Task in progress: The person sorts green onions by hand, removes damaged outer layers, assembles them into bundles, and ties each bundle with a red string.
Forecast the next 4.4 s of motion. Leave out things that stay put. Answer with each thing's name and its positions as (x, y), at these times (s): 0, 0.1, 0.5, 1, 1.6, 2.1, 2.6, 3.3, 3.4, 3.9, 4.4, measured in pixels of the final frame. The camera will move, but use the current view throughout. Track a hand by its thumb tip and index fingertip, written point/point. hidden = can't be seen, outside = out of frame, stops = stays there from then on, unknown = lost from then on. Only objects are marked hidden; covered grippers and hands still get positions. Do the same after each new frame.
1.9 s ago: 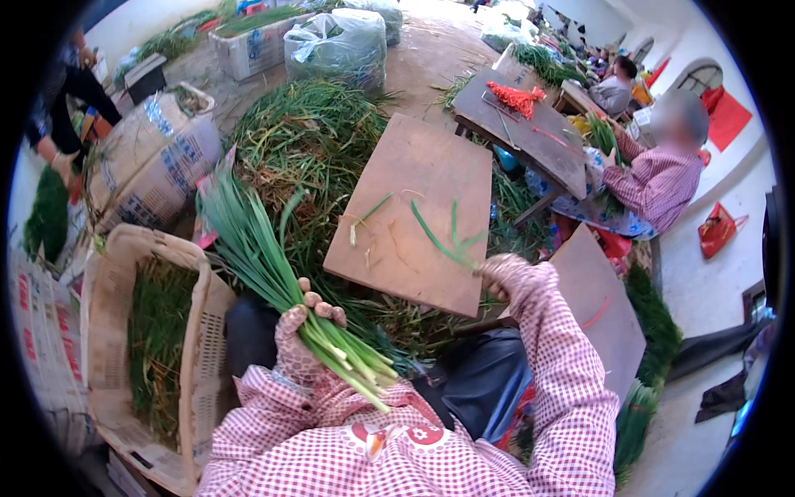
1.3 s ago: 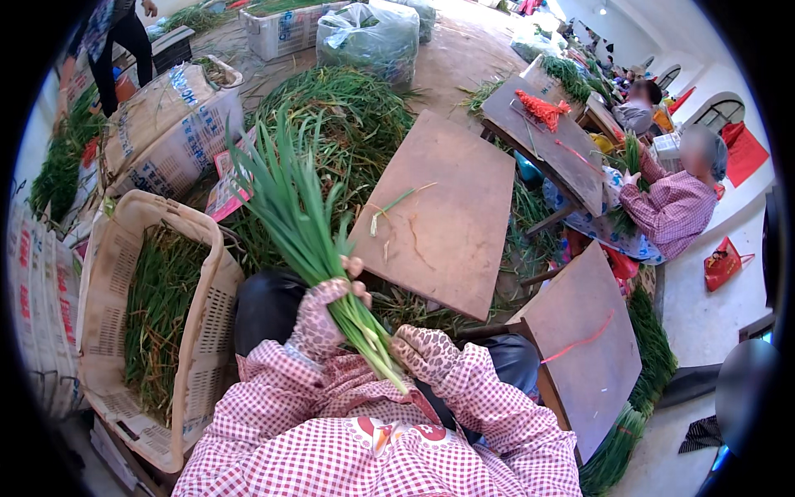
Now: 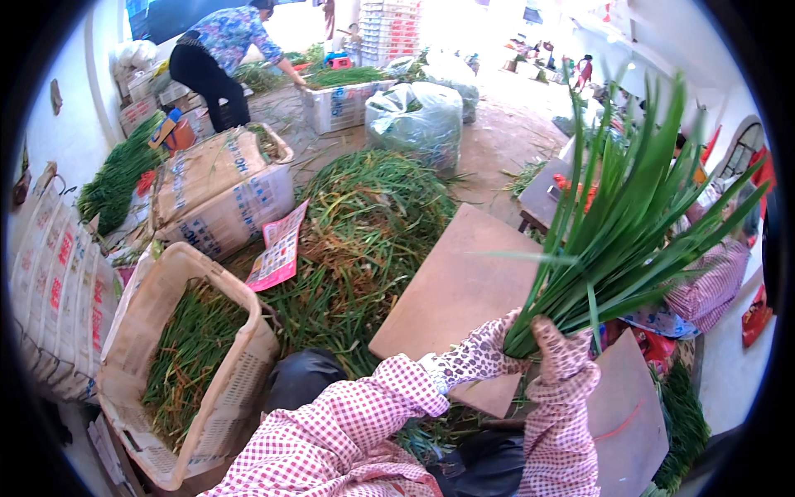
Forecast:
bunch of trimmed green onions: (578, 273) (571, 292) (474, 295) (398, 335) (425, 363) (410, 374) (377, 398) (463, 352) (480, 334) (436, 371) (429, 366)
left hand: (530, 367)/(533, 321) (525, 372)/(528, 325) (494, 351)/(485, 326) (409, 327)/(412, 300) (440, 371)/(441, 325) (424, 380)/(432, 336) (381, 418)/(403, 380) (476, 389)/(487, 380) (492, 374)/(502, 364) (447, 394)/(456, 393) (440, 382)/(448, 368)
right hand: (531, 327)/(550, 297) (526, 337)/(554, 305) (458, 310)/(481, 284) (553, 426)/(546, 391) (484, 438)/(495, 422) (477, 446)/(480, 435) (403, 486)/(410, 481) (433, 455)/(485, 395) (442, 431)/(499, 384) (434, 444)/(464, 404) (449, 441)/(449, 427)

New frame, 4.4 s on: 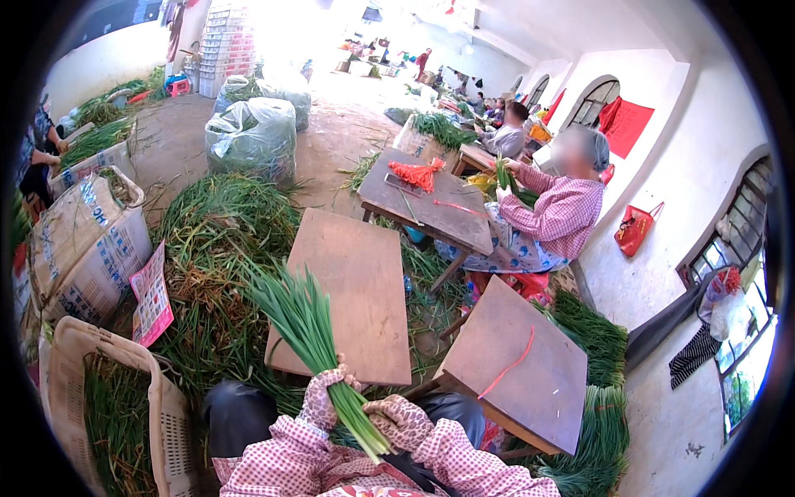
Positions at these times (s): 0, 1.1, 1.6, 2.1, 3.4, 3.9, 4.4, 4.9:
bunch of trimmed green onions: (323, 360) (400, 264) (298, 290) (299, 346) (289, 386) (276, 389) (289, 346) (415, 326)
left hand: (339, 370)/(340, 357) (396, 332)/(396, 314) (349, 326)/(345, 308) (323, 359)/(324, 338) (267, 369)/(283, 350) (256, 377)/(271, 358) (329, 372)/(324, 340) (412, 303)/(412, 293)
right hand: (375, 418)/(368, 407) (364, 314)/(374, 284) (335, 338)/(358, 280) (361, 424)/(349, 415) (387, 444)/(369, 434) (389, 493)/(387, 483) (384, 444)/(380, 379) (474, 383)/(472, 355)

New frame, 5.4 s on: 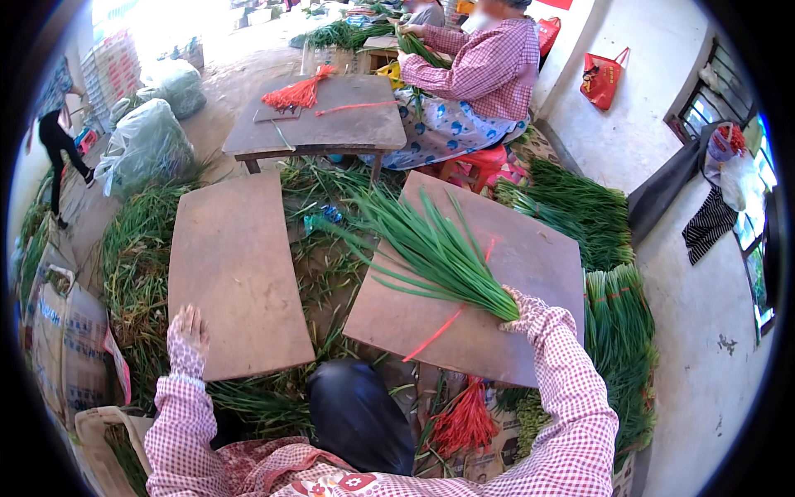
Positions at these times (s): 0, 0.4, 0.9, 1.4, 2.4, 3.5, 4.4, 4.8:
left hand: (180, 313)/(186, 300) (208, 367)/(202, 358) outside outside outside outside outside outside
right hand: (506, 330)/(508, 288) (491, 323)/(510, 290) (334, 290)/(335, 248) (207, 413)/(206, 390) (172, 493)/(167, 486) outside outside outside

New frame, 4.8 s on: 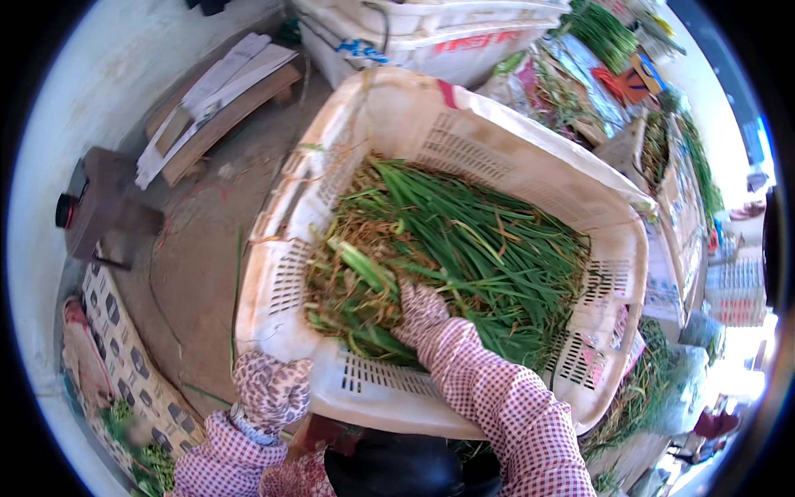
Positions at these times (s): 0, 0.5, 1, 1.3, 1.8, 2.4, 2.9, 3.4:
bunch of untrimmed green onions with dry leaves: (404, 288) (398, 291) (440, 267) (450, 269) (428, 299) (415, 313) (534, 326) (525, 338)
left hand: (297, 373)/(308, 365) (289, 368)/(299, 361) (300, 358)/(301, 346) (348, 262)/(345, 255) (404, 237)/(428, 242) (438, 257)/(447, 249) (542, 344)/(523, 280) (516, 338)/(534, 306)
right hand: (398, 327)/(408, 274) (394, 316)/(401, 271) (461, 313)/(466, 282) (476, 317)/(478, 281) (461, 329)/(457, 310) (412, 374)/(428, 268) (553, 332)/(550, 288) (551, 313)/(535, 276)

